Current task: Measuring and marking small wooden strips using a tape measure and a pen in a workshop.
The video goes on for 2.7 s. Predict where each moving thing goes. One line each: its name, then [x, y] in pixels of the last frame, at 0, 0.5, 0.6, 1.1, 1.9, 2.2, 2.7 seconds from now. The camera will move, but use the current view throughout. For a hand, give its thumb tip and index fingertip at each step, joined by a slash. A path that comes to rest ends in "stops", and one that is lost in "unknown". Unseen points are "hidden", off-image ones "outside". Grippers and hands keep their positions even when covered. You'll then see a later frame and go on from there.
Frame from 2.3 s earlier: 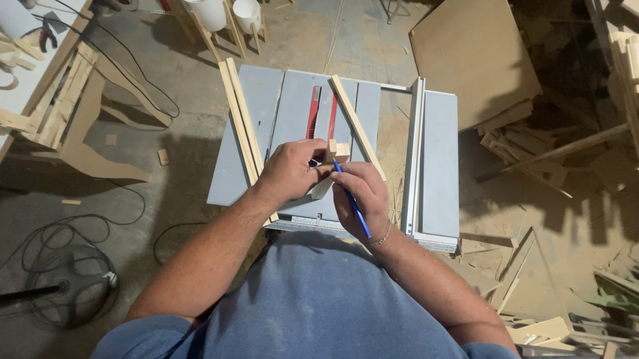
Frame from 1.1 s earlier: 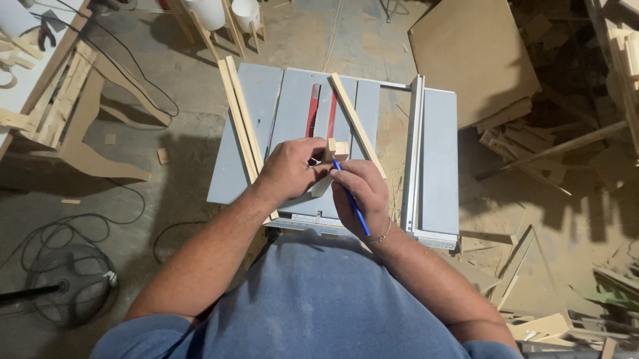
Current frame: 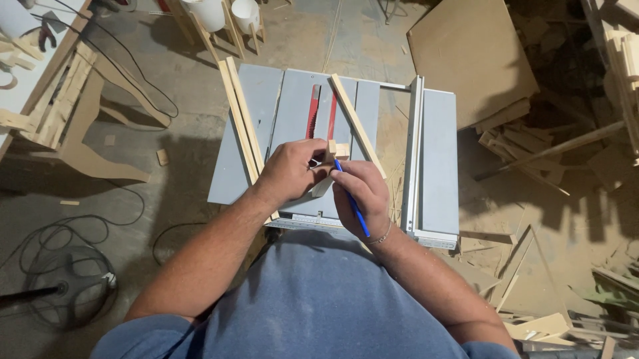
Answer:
blue pen: [352, 198] [375, 197] [366, 187] [355, 187] [347, 195] [389, 206] [375, 178]
thick square wooden stick: [340, 155] [337, 155] [338, 155] [341, 163] [344, 167] [379, 178] [368, 156]
thin flat wooden strip: [330, 149] [328, 147] [330, 148] [331, 158] [330, 170] [289, 136] [244, 161]
left hand: [335, 168]/[330, 162] [335, 165]/[330, 158] [336, 168]/[331, 159] [337, 174]/[332, 165] [331, 185]/[330, 184] [293, 161]/[292, 166] [256, 162]/[251, 170]
right hand: [337, 179]/[330, 172] [362, 180]/[356, 159] [350, 175]/[354, 155] [329, 174]/[334, 161] [330, 183]/[336, 177] [372, 180]/[376, 179] [361, 159]/[368, 159]

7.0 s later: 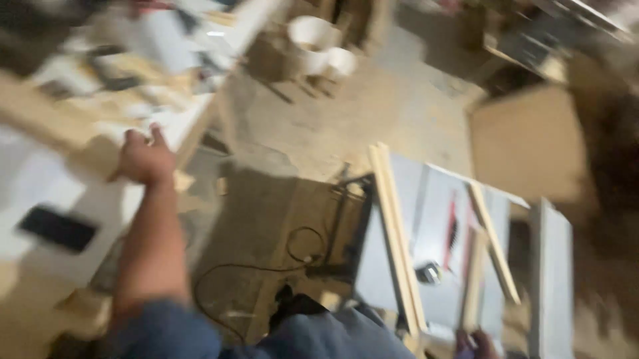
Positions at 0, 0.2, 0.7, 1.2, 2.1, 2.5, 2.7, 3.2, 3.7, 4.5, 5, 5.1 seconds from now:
blue pen: hidden [445, 338] [440, 324] [482, 315] [464, 300] stops
thick square wooden stick: [473, 281] [442, 259] [427, 272] [441, 283] [430, 294] [417, 297] [380, 283] [333, 241] [363, 230] [426, 297] [421, 274] [434, 274]
medium-length wooden stick: [494, 242] [494, 242] [494, 242] [494, 242] [488, 233] [422, 207] [411, 207] [422, 202] stops
pair of long wooden strips: [397, 239] [397, 239] [397, 239] [397, 239] [397, 239] [397, 239] [397, 239] [400, 231] [404, 216] stops
black and yellow tape measure: [429, 272] [429, 272] [429, 272] [429, 272] [429, 272] [429, 272] [429, 272] [429, 272] [429, 272] [429, 272] [440, 279] [443, 284]
left hand: [160, 129]/[150, 140] [301, 197]/[296, 203] [439, 288]/[440, 276] [444, 305]/[452, 292] [439, 324]/[424, 320] [424, 319]/[407, 317] [386, 308]/[367, 320] [339, 266]/[316, 284] [360, 261]/[345, 261] [415, 297]/[409, 272] [433, 296]/[419, 283] [443, 297]/[426, 287]
right hand: [458, 334]/[466, 335] [442, 318]/[447, 317] [445, 307]/[444, 298] [490, 324]/[492, 326] [527, 284]/[525, 288] [475, 261]/[465, 261] [458, 254]/[446, 252] [423, 311]/[433, 303] [409, 280]/[417, 272] [433, 319]/[450, 298] [443, 299]/[452, 274] [438, 299]/[446, 279]

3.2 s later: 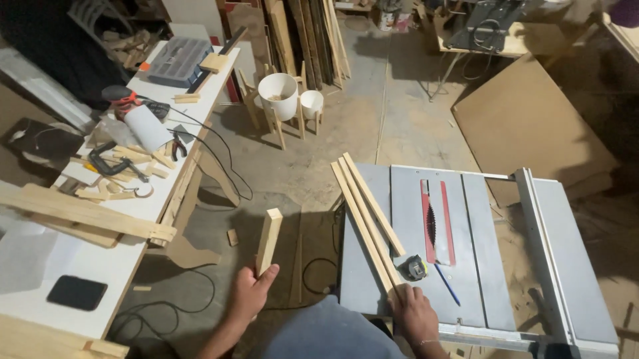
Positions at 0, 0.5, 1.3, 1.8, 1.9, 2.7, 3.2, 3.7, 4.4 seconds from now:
blue pen: [447, 283] [447, 283] [447, 283] [447, 283] [447, 283] [422, 260] [402, 238] stops
thick square wooden stick: [268, 245] [285, 227] [320, 259] [331, 253] [340, 251] [383, 276] [368, 279] [364, 273] [337, 267]
pair of long wooden strips: [368, 231] [365, 215] stops
black and yellow tape measure: [413, 268] [413, 268] [413, 268] [406, 266] [411, 271] [425, 251] [419, 253] [395, 272] [383, 284]
left hand: [277, 267]/[258, 287] [284, 255]/[278, 260] [326, 273]/[321, 253] [352, 271]/[336, 262] [362, 270]/[344, 265] [398, 266]/[403, 251] [378, 274]/[387, 254] [366, 268]/[375, 253] [333, 268]/[340, 252]
right hand: [388, 299]/[399, 290] [361, 270]/[370, 261] [298, 275]/[308, 253] [407, 284]/[411, 258] [407, 286]/[411, 265] [428, 271]/[428, 251] [399, 261]/[399, 245] [389, 295]/[387, 274] [385, 306]/[385, 278]

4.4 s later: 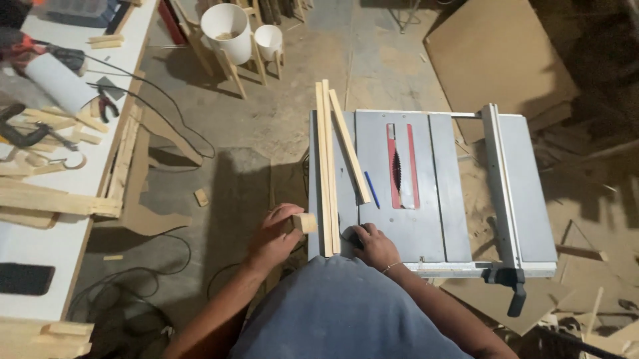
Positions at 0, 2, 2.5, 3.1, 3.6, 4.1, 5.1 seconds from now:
thick square wooden stick: [304, 224] [340, 184] stops
thin flat wooden strip: hidden [9, 179] [381, 240] [416, 168] [417, 179] [420, 178] [405, 181]
metal rip fence with black handle: [501, 185] [501, 185] [501, 185] [501, 185] [502, 179] [466, 172] [409, 186]
left hand: [297, 228]/[302, 212] [95, 202]/[79, 206] [337, 229]/[334, 228] [422, 196]/[423, 194] [421, 193]/[420, 189] [415, 232]/[421, 219] [419, 225]/[424, 222]
right hand: [355, 254]/[354, 228] [377, 238]/[389, 221] [412, 259]/[411, 244] [414, 213]/[417, 212] [511, 244]/[520, 246] [487, 242]/[493, 234] [429, 270]/[441, 265]

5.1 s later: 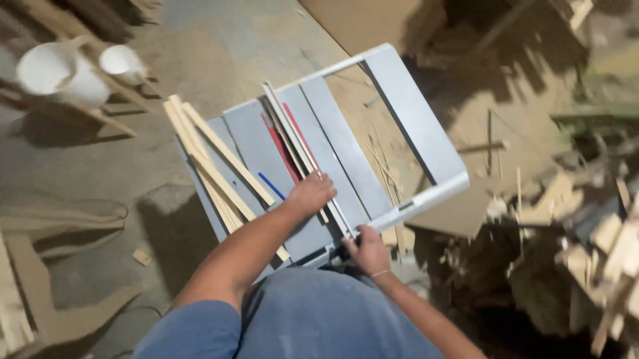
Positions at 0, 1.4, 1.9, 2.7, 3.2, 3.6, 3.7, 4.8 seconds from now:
thin flat wooden strip: [297, 163] [291, 156] [288, 151] [287, 152] [287, 150] [290, 147] [291, 147] [291, 153]
left hand: [328, 198]/[332, 193] [321, 195]/[322, 191] [312, 180]/[317, 178] [332, 222]/[328, 195] [329, 223]/[322, 196] [329, 222]/[322, 194] [330, 220]/[326, 195] [294, 139]/[286, 120]
right hand: [346, 241]/[357, 229] [358, 256]/[353, 267] [354, 265]/[355, 273] [375, 262]/[365, 270] [382, 258]/[361, 264] [384, 259]/[361, 261] [385, 257]/[363, 260] [385, 252]/[368, 259]

